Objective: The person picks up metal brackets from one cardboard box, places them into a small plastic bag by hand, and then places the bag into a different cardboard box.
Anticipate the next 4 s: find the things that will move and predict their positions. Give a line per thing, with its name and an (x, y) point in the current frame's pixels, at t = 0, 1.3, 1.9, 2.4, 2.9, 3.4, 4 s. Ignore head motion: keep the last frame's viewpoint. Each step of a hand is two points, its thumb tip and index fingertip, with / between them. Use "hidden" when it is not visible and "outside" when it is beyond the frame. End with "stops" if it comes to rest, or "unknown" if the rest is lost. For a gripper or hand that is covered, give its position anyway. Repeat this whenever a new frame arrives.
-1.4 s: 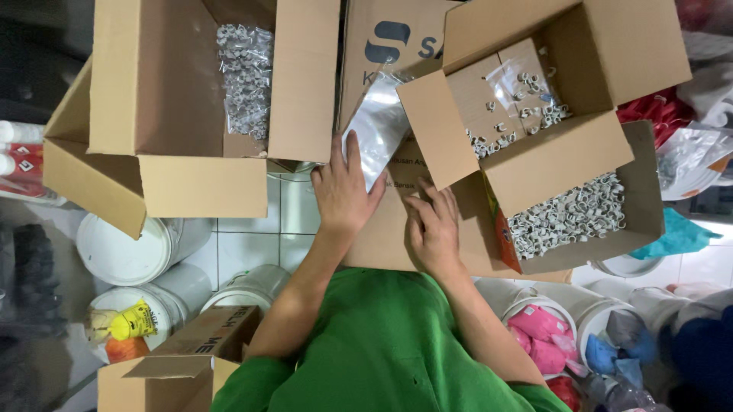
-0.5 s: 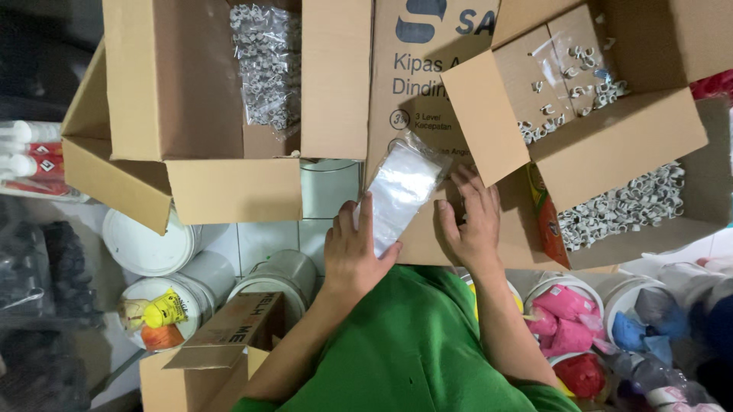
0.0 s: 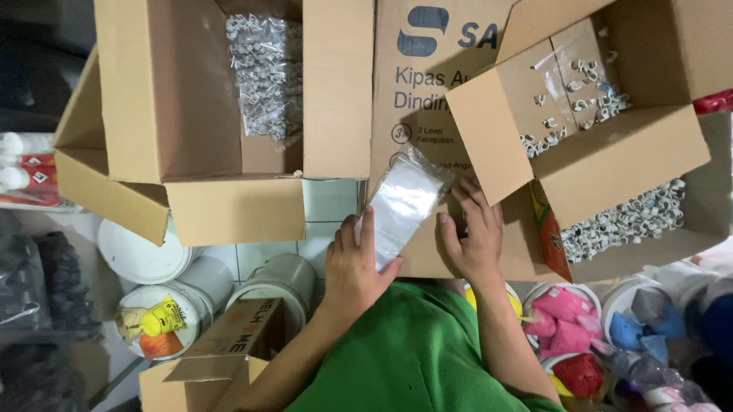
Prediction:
open cardboard box with a few brackets: (578, 80) (578, 80) (578, 80) (546, 100) (538, 113) (535, 113) (526, 115)
left hand: (399, 263)/(366, 207) (421, 242)/(369, 224) (422, 238)/(369, 213) stops
right hand: (444, 215)/(456, 192) (456, 288)/(463, 242) (615, 119)/(604, 94) (552, 118)/(542, 99) (517, 144)/(515, 126) (509, 150)/(501, 127) (490, 170)/(472, 151)

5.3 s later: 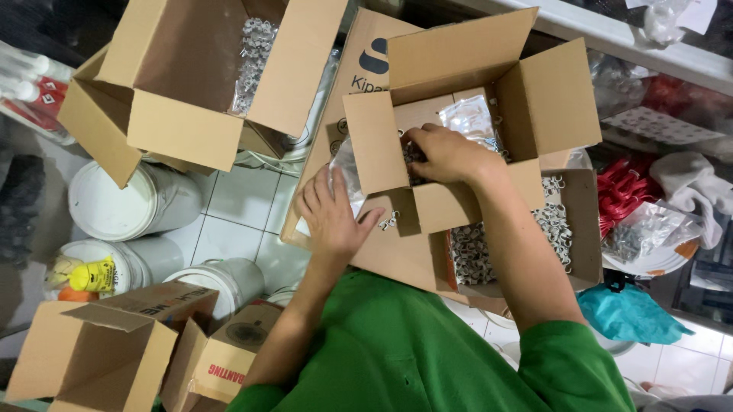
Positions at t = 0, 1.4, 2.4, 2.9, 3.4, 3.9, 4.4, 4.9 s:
stack of clear plastic bags: (342, 174) (338, 203) stops
open cardboard box with a few brackets: (460, 126) (460, 126) (460, 126) (460, 126) (460, 126) (465, 118) (483, 140) (483, 140)
handful of small grey brackets: (415, 157) (417, 156) (415, 156) (413, 157) (413, 158) (428, 128) (448, 168) (396, 251)
left hand: (382, 210)/(337, 169) (431, 208)/(412, 167) (431, 207)/(411, 164) (431, 207)/(407, 163) (430, 210)/(407, 165) (431, 207)/(409, 163) (424, 227)/(406, 183) (388, 262)/(389, 233)
right hand: (413, 170)/(408, 141) (411, 166)/(403, 156) (411, 165)/(407, 159) (410, 176)/(406, 153) (409, 172)/(403, 156) (420, 134)/(418, 127) (444, 159)/(439, 155) (391, 241)/(389, 239)

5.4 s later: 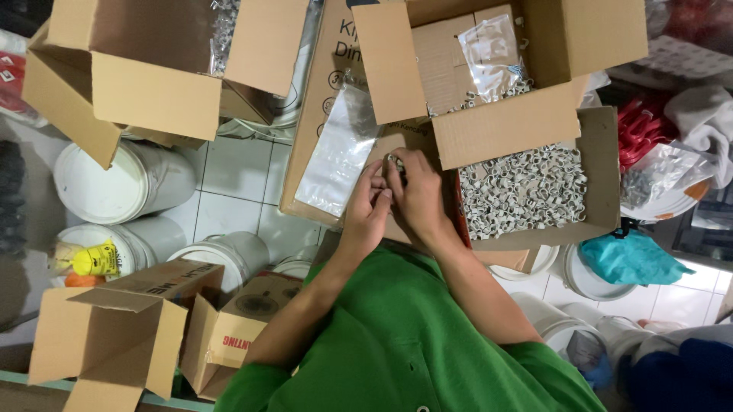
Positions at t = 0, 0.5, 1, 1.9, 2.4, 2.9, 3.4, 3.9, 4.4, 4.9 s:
stack of clear plastic bags: (340, 151) (340, 151) (340, 151) (337, 159) (347, 193) (349, 200) (345, 202) (348, 197) (345, 193) (334, 145)
left hand: (388, 193)/(381, 164) (396, 208)/(384, 173) (400, 213)/(388, 178) (342, 197)/(309, 157) (344, 228)/(320, 188) (338, 231)/(319, 194) (338, 229)/(323, 193) (341, 230)/(323, 190) (333, 229)/(314, 187) (341, 187)/(305, 143)
right hand: (391, 165)/(395, 152) (392, 166)/(391, 148) (396, 163)/(396, 142) (394, 165)/(393, 148) (393, 175)/(382, 169) (380, 182)/(389, 167) (372, 197)/(375, 182) (381, 178)/(379, 165) (397, 178)/(401, 173) (395, 194)/(401, 188)

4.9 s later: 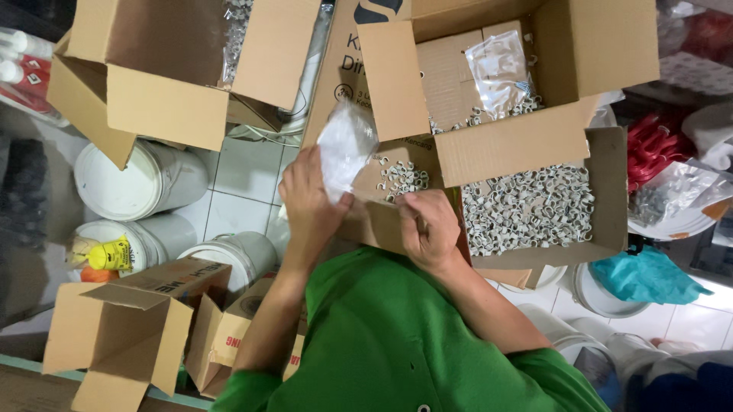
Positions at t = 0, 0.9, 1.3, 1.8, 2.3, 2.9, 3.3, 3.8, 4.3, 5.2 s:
stack of clear plastic bags: (345, 149) (339, 124) stops
handful of small grey brackets: (402, 179) (402, 179) (402, 179) (402, 179) (402, 179) (402, 179) (402, 179) (384, 168) (376, 176) (378, 180)
small clear plastic bag: (378, 204) (382, 193) (375, 202) (374, 199) (369, 207) (372, 228) (368, 242) (354, 223) (353, 220) (355, 216)
left hand: (350, 189)/(315, 146) (348, 197)/(350, 197) (350, 201)/(351, 203) (343, 200)/(354, 213) (338, 206)/(346, 215) (367, 250)/(315, 197) (374, 245)/(368, 209) (362, 229)/(348, 204) (361, 227)/(349, 204) (366, 221)/(352, 200)
right hand: (404, 200)/(410, 194) (410, 184)/(405, 177) (399, 190)/(401, 193) (416, 188)/(402, 193) (399, 207)/(407, 201) (387, 229)/(377, 219) (376, 236)/(371, 227) (385, 189)/(370, 157) (385, 182)/(376, 166) (388, 173)/(388, 167)

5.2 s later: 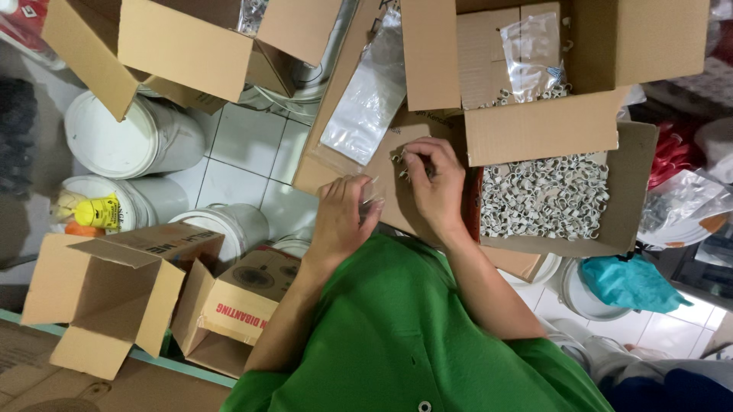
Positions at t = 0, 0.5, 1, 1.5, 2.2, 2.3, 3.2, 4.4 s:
handful of small grey brackets: (408, 162) (429, 151) stops
small grey bracket: (402, 157) (394, 182) (385, 192) hidden hidden hidden hidden hidden
small grey bracket: hidden hidden hidden hidden hidden hidden (394, 171) (379, 189)
left hand: (381, 204)/(369, 180) (384, 202)/(370, 175) (383, 207)/(372, 175) (381, 204)/(369, 173) (376, 196)/(357, 169) (379, 196)/(361, 169) (385, 195)/(368, 168) (382, 197)/(367, 168)
right hand: (410, 157)/(411, 149) (400, 187)/(405, 177) (391, 192)/(393, 184) (395, 190)/(390, 181) (393, 181)/(387, 161) (390, 178)/(387, 165) (402, 176)/(400, 169) (389, 196)/(390, 188)

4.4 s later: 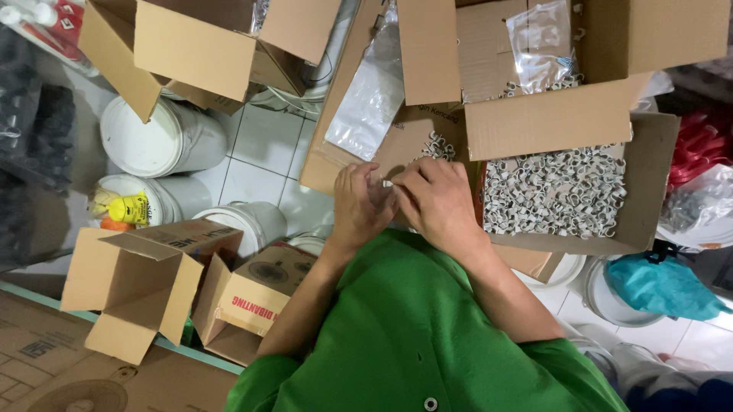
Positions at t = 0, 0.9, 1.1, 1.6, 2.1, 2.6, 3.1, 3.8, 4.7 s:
small clear plastic bag: (379, 190) (375, 189) (376, 190) (381, 188) (382, 190) (371, 177) (378, 177) (374, 180) (372, 182)
small grey bracket: hidden (403, 169) (399, 173) (392, 184) (385, 182) hidden hidden hidden hidden
left hand: (392, 193)/(377, 163) (372, 182)/(369, 183) (370, 185)/(368, 183) (371, 186)/(370, 182) (374, 187)/(376, 182) (347, 179)/(351, 174) (354, 179)/(358, 175) stops
right hand: (397, 190)/(398, 182) (412, 172)/(414, 167) (408, 178)/(410, 169) (402, 188)/(402, 179) (399, 185)/(396, 173) (424, 182)/(412, 154) (415, 184)/(405, 166) (410, 175)/(413, 153) (423, 173)/(426, 166)

